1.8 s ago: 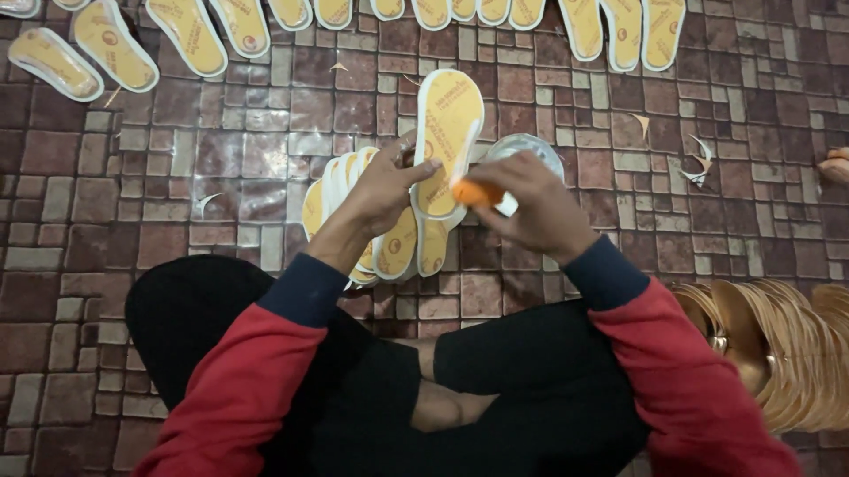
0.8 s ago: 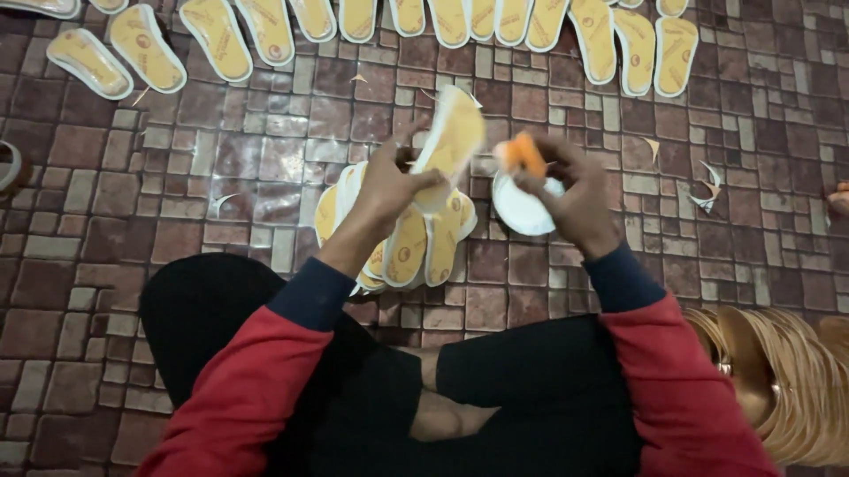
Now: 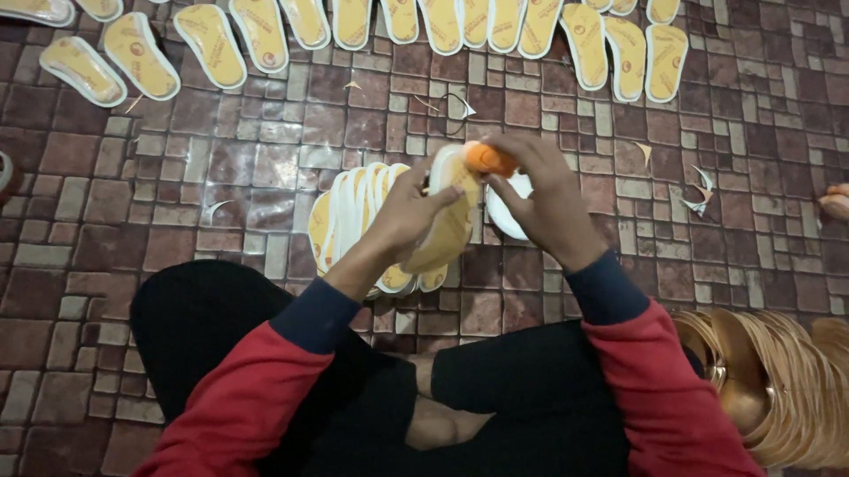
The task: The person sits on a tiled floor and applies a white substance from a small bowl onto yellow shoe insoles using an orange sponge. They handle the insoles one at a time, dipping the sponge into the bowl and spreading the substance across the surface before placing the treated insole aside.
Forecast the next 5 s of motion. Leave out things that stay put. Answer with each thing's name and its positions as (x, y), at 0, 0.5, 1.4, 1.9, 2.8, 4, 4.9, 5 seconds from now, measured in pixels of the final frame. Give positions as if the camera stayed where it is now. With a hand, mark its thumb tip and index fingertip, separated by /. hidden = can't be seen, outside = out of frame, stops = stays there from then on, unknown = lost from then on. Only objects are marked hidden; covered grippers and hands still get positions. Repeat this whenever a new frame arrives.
orange sponge: (488, 159) (484, 185) (475, 190) (538, 172) (562, 164) (473, 216) (494, 185) (492, 180)
yellow insole with white rim: (446, 209) (417, 177) (423, 138) (422, 141) (445, 219) (429, 197) stops
left hand: (467, 192)/(454, 155) (406, 148)/(406, 136) (437, 168)/(420, 136) (438, 178)/(400, 135) (454, 198)/(442, 172) (428, 175)/(414, 150) (426, 169)/(414, 144) (426, 168)/(413, 144)
right hand: (488, 177)/(487, 140) (486, 190)/(486, 166) (474, 208)/(473, 169) (525, 182)/(538, 160) (554, 180)/(558, 145) (478, 231)/(463, 204) (501, 200)/(483, 168) (501, 202)/(486, 162)

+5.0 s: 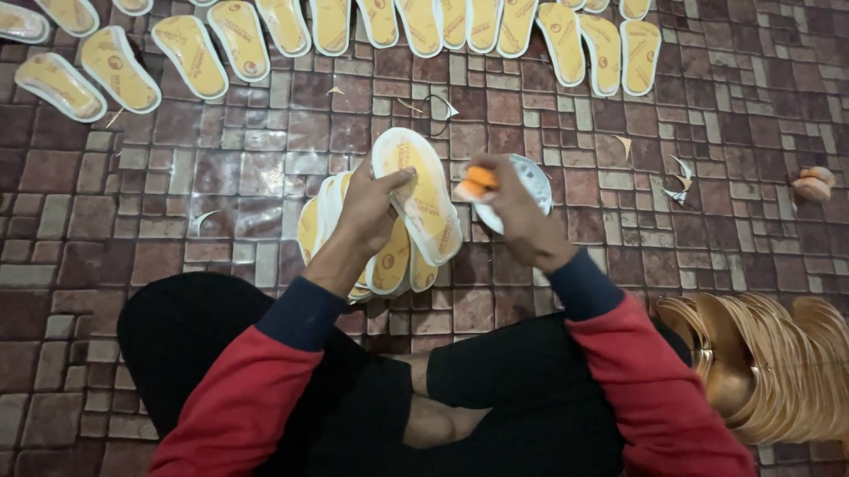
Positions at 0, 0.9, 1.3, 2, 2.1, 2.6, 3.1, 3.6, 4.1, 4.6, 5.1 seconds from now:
orange sponge: (478, 180) (608, 123) (594, 128) (511, 201) (522, 199) (557, 204) (480, 197) (441, 242) (486, 183) (496, 172) (523, 192)
yellow insole with white rim: (419, 195) (592, 117) (591, 118) (587, 138) stops
yellow insole with white rim: (389, 256) (389, 256) (389, 256) (425, 210) (422, 211) (424, 166) (440, 173) (431, 161) (434, 163) (441, 167) (433, 157)
left hand: (412, 172)/(399, 148) (430, 257)/(411, 190) (424, 257)/(416, 187) (420, 239)/(414, 205) (417, 239)/(410, 204) (413, 214)/(403, 165) (435, 198)/(429, 177) (427, 192)/(424, 170) (431, 193)/(426, 162) (433, 197)/(430, 168) (427, 194)/(416, 155)
right hand: (488, 201)/(471, 163) (567, 143)/(616, 116) (560, 139)/(599, 122) (509, 209)/(509, 193) (519, 209)/(522, 191) (548, 215)/(551, 196) (464, 213)/(482, 178) (435, 260)/(431, 226) (469, 192)/(484, 164) (480, 182)/(493, 151) (516, 199)/(521, 181)

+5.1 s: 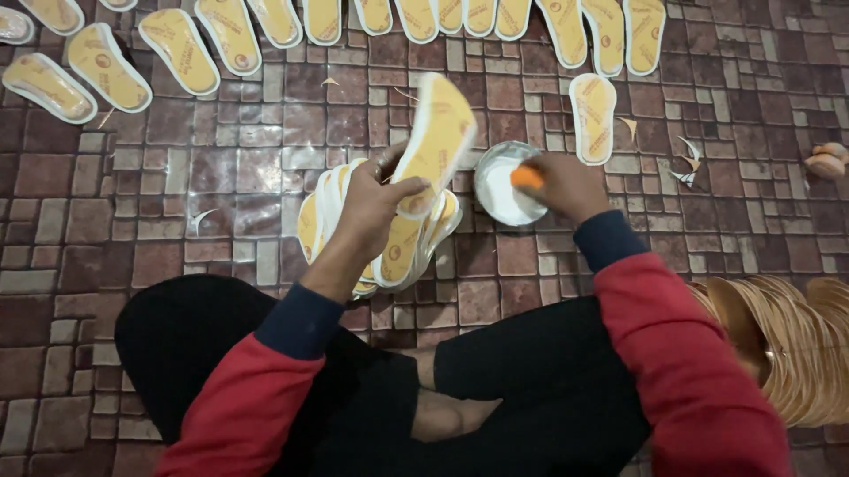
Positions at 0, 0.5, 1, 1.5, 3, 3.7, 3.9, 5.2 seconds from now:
orange sponge: (527, 178) (561, 190) (482, 169) (476, 170) (488, 155) (460, 208) (488, 154) (472, 194)
yellow insole with white rim: (434, 143) (421, 197) (441, 230) (440, 228) (428, 151) (412, 139) (409, 136) (414, 200)
left hand: (428, 182)/(416, 143) (420, 169)/(412, 152) (449, 200)/(445, 176) (448, 197)/(445, 177) (432, 175)/(426, 163) (421, 170)/(416, 153) (427, 175)/(409, 149) (404, 160)/(398, 148)
right hand: (520, 185)/(524, 166) (555, 202)/(559, 182) (474, 187)/(475, 152) (469, 191)/(468, 157) (473, 172)/(488, 129) (452, 224)/(447, 195) (483, 173)/(491, 141) (468, 209)/(461, 172)

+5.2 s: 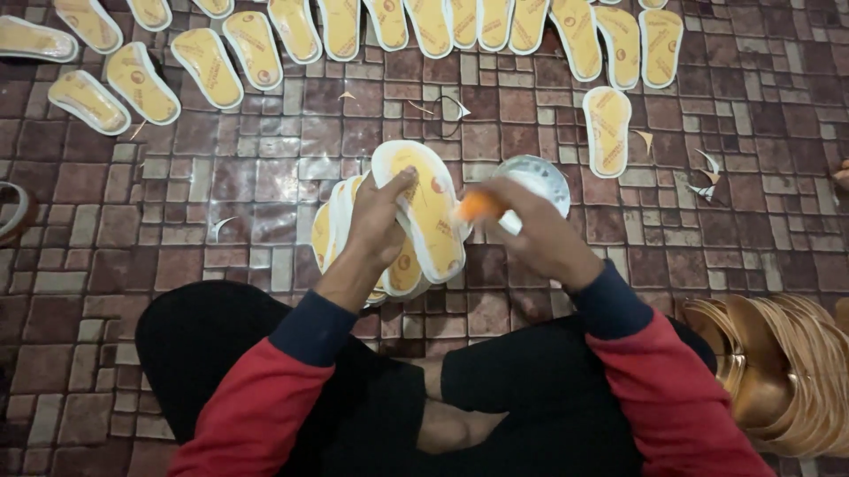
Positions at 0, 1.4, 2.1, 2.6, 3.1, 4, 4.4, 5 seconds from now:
orange sponge: (479, 205) (576, 126) (525, 201) (586, 202) (513, 183) (475, 234) (495, 179) (473, 225)
yellow insole with white rim: (423, 211) (568, 104) (560, 127) stops
yellow insole with white rim: (403, 258) (403, 258) (424, 209) (449, 203) (454, 195) (437, 180) (438, 209) (431, 212)
left hand: (414, 172)/(409, 160) (425, 258)/(404, 189) (413, 256)/(448, 198) (455, 211)/(432, 186) (452, 205)/(434, 181) (441, 213)/(416, 167) (441, 181)/(424, 178) (431, 185)/(416, 165)
right hand: (474, 220)/(469, 184) (552, 146)/(580, 118) (523, 212)/(521, 191) (587, 215)/(586, 193) (501, 200)/(510, 162) (463, 252)/(468, 211) (481, 200)/(494, 159) (473, 242)/(462, 216)

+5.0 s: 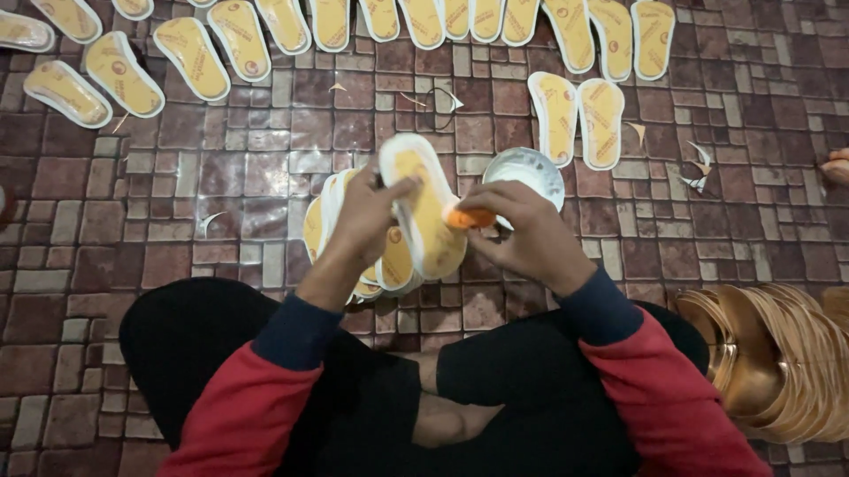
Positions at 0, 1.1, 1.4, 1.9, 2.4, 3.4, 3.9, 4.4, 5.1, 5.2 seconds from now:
orange sponge: (468, 216) (459, 225) (470, 198) (541, 173) (554, 195) (481, 181) (470, 218) (442, 213) (513, 92) (510, 90)
yellow insole with white rim: (424, 205) (411, 157) (420, 160) (428, 166) (421, 217) (445, 238) (419, 207) (407, 193) (500, 93) (499, 92)
left hand: (424, 176)/(409, 156) (421, 189)/(415, 166) (435, 193)/(428, 173) (423, 183)/(393, 134) (432, 187)/(421, 164) (446, 210)/(443, 180) (410, 174)/(400, 154) (398, 171)/(381, 153) (432, 250)/(397, 177) (424, 262)/(390, 187)
right hand: (468, 234)/(456, 207) (459, 246)/(444, 214) (464, 215)/(462, 179) (529, 185)/(541, 157) (552, 206)/(552, 187) (482, 202)/(470, 168) (467, 237)/(457, 207) (414, 255)/(434, 198) (487, 123)/(523, 87) (482, 118)/(522, 87)

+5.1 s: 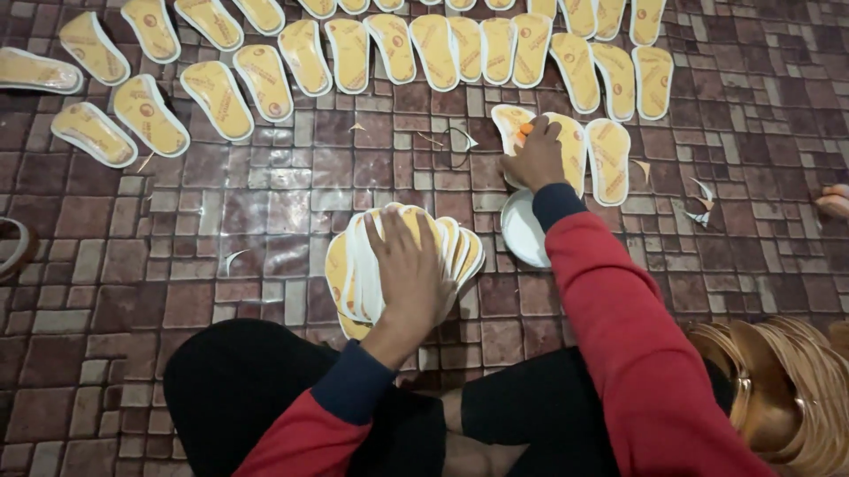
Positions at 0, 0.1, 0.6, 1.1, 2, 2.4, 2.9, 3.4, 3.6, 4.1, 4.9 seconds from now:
orange sponge: (524, 131) (522, 130) (547, 140) (539, 126) (569, 233) (513, 233) (489, 280) (475, 298) (516, 236) (480, 227) (504, 241)
yellow insole with white rim: (568, 151) (568, 151) (565, 149) (565, 153) (576, 170) stops
yellow insole with white rim: (419, 254) (419, 254) (419, 254) (427, 244) (450, 226) (464, 224) (460, 220) (456, 217) (459, 212) (473, 275) (431, 228)
left hand: (454, 288)/(420, 218) (445, 300)/(412, 227) (424, 264)/(416, 222) (423, 275)/(421, 219) (449, 230)/(433, 208) (459, 245)/(446, 212) (455, 241)/(444, 206) (451, 238)/(437, 201) (453, 242)/(436, 196) (477, 243)/(472, 219) (405, 203)/(394, 192)
right hand: (499, 159)/(534, 127) (494, 156)/(533, 127) (511, 163)/(551, 139) (508, 149)/(544, 123) (565, 244)/(564, 224) (504, 252)/(516, 210) (487, 296)/(480, 262) (471, 315)/(461, 284) (508, 256)/(512, 217) (482, 245)/(482, 209) (506, 254)/(504, 217)

